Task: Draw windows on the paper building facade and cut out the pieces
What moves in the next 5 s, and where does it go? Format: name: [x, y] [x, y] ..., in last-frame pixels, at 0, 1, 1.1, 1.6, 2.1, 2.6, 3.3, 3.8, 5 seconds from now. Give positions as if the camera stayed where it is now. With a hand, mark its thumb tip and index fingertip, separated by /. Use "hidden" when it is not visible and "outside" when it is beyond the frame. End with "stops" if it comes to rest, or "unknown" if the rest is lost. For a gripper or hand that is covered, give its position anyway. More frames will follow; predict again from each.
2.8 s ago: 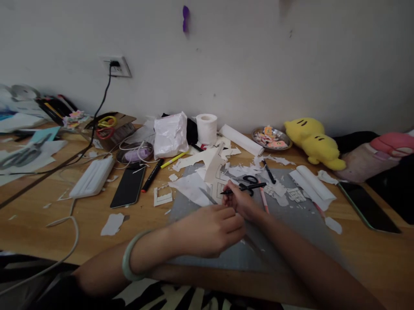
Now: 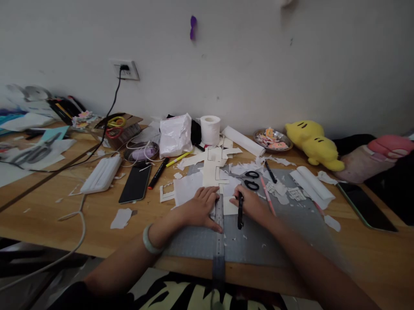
black marker pen: [240, 210] [255, 187] [246, 185] [241, 190] [243, 188] [241, 189] [241, 190] stops
left hand: [222, 236]/[218, 200] [227, 236]/[220, 203] [226, 237]/[220, 203] [225, 239]/[222, 199] [224, 224]/[222, 191] [224, 226]/[221, 200] stops
right hand: [233, 200]/[237, 198] [236, 178]/[229, 188] [227, 181]/[226, 189] [224, 191]/[230, 194] [225, 191]/[230, 193] [224, 191]/[229, 194] [223, 192]/[229, 195] [225, 195]/[231, 198] [223, 196]/[230, 199]

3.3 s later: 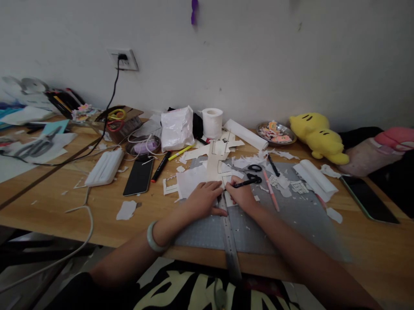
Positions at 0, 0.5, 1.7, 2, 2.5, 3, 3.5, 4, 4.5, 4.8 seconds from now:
right hand: [226, 186]/[232, 188] [227, 188]/[234, 191] [225, 189]/[232, 192] [225, 188]/[232, 191] [227, 187]/[232, 189] [226, 192]/[233, 193] [227, 193]/[234, 195] [227, 196]/[234, 198] [227, 197]/[234, 198] [226, 190]/[232, 193]

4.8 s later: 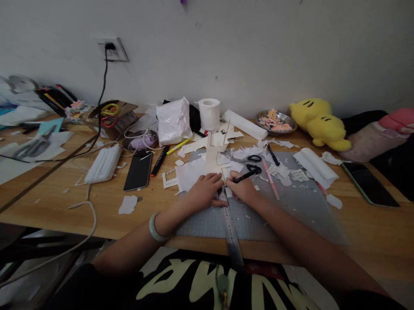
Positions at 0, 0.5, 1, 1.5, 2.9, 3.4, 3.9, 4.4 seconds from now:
black marker pen: [243, 177] [243, 177] [251, 172] [250, 172] [242, 188] [238, 198] [240, 200] [242, 200]
metal ruler: [229, 225] [229, 225] [228, 224] [226, 221] [255, 181] [247, 189] stops
left hand: [227, 207]/[225, 184] [227, 207]/[226, 183] [225, 207]/[222, 182] [224, 208]/[220, 180] [219, 188]/[220, 172] [215, 189]/[218, 173] [217, 186]/[218, 173] [217, 186]/[218, 173]
right hand: [226, 181]/[232, 184] [225, 180]/[232, 183] [233, 175]/[237, 178] [229, 172]/[236, 177] [241, 180]/[240, 177] [236, 190]/[227, 184] [237, 191]/[230, 191] [237, 190]/[228, 186]

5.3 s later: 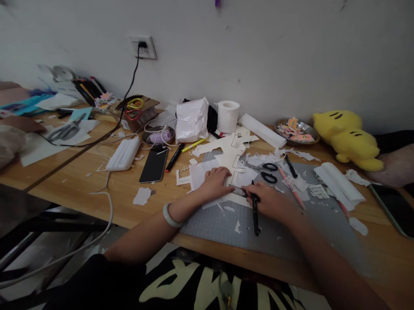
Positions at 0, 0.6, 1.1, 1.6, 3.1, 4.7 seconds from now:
black marker pen: [255, 210] [252, 178] [251, 179] [252, 180] [261, 183] [277, 204]
metal ruler: [262, 200] [263, 199] [264, 199] [267, 200] [268, 202] [266, 214]
left hand: [233, 189]/[231, 177] [233, 188]/[231, 176] [233, 189]/[231, 177] [233, 188]/[231, 177] [233, 189]/[231, 177] [235, 208]/[235, 176]
right hand: [250, 197]/[244, 195] [237, 175]/[244, 180] [236, 179]/[241, 182] [239, 180]/[245, 183] [247, 183]/[252, 186] [256, 188]/[254, 196]

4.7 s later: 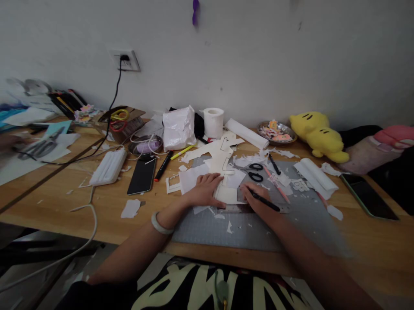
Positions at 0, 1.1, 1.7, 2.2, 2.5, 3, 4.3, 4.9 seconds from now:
black marker pen: [263, 200] [257, 182] [274, 163] [275, 172] [289, 170] [276, 175] [283, 180] [264, 204]
metal ruler: [251, 208] [270, 190] [270, 190] [270, 190] [270, 190] [270, 190] [270, 190] [267, 194]
cream paper building facade: [221, 165] [204, 142] [227, 155] [239, 155] [235, 148] [244, 159] [226, 171] [223, 169]
left hand: [226, 208]/[224, 177] [198, 162]/[185, 146] [213, 166]/[208, 157] [235, 163]/[223, 141] [220, 155]/[222, 147] [217, 158]/[223, 158] [215, 165]/[224, 153] [214, 181]/[213, 157]
right hand: [243, 187]/[242, 194] [243, 175]/[243, 176] [255, 163]/[260, 158] [271, 166]/[273, 163] [281, 156]/[290, 160] [272, 163]/[276, 165] [265, 167]/[273, 169] [262, 203]/[260, 195]

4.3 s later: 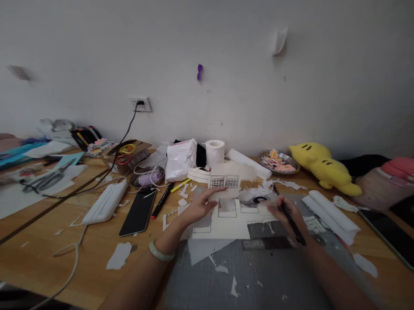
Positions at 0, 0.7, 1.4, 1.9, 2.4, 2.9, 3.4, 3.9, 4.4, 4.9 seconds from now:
black marker pen: [291, 221] [273, 253] [297, 233] [273, 221] [255, 239] [258, 229] [258, 229] [258, 227] [258, 225] [270, 222]
metal ruler: [275, 244] [274, 243] [280, 229] [265, 252] [248, 269] [249, 270] [242, 275] [243, 273] [246, 279] [249, 280]
cream paper building facade: [228, 208] [224, 204] [234, 212] [238, 212] stops
left hand: [215, 202]/[224, 189] [215, 219]/[213, 190] [250, 251]/[244, 216] [245, 243]/[244, 214] [245, 239]/[240, 209] [246, 256]/[240, 216] [240, 264]/[240, 221] [241, 266]/[239, 223] [245, 266]/[238, 224] [245, 268]/[237, 223]
right hand: [269, 204]/[278, 206] [271, 251]/[267, 240] [267, 223]/[279, 217] [255, 216]/[266, 214] [248, 227]/[249, 226] [249, 220]/[253, 219] [249, 219]/[253, 219] [249, 219]/[254, 218] [249, 217]/[251, 216] [251, 213]/[245, 216]

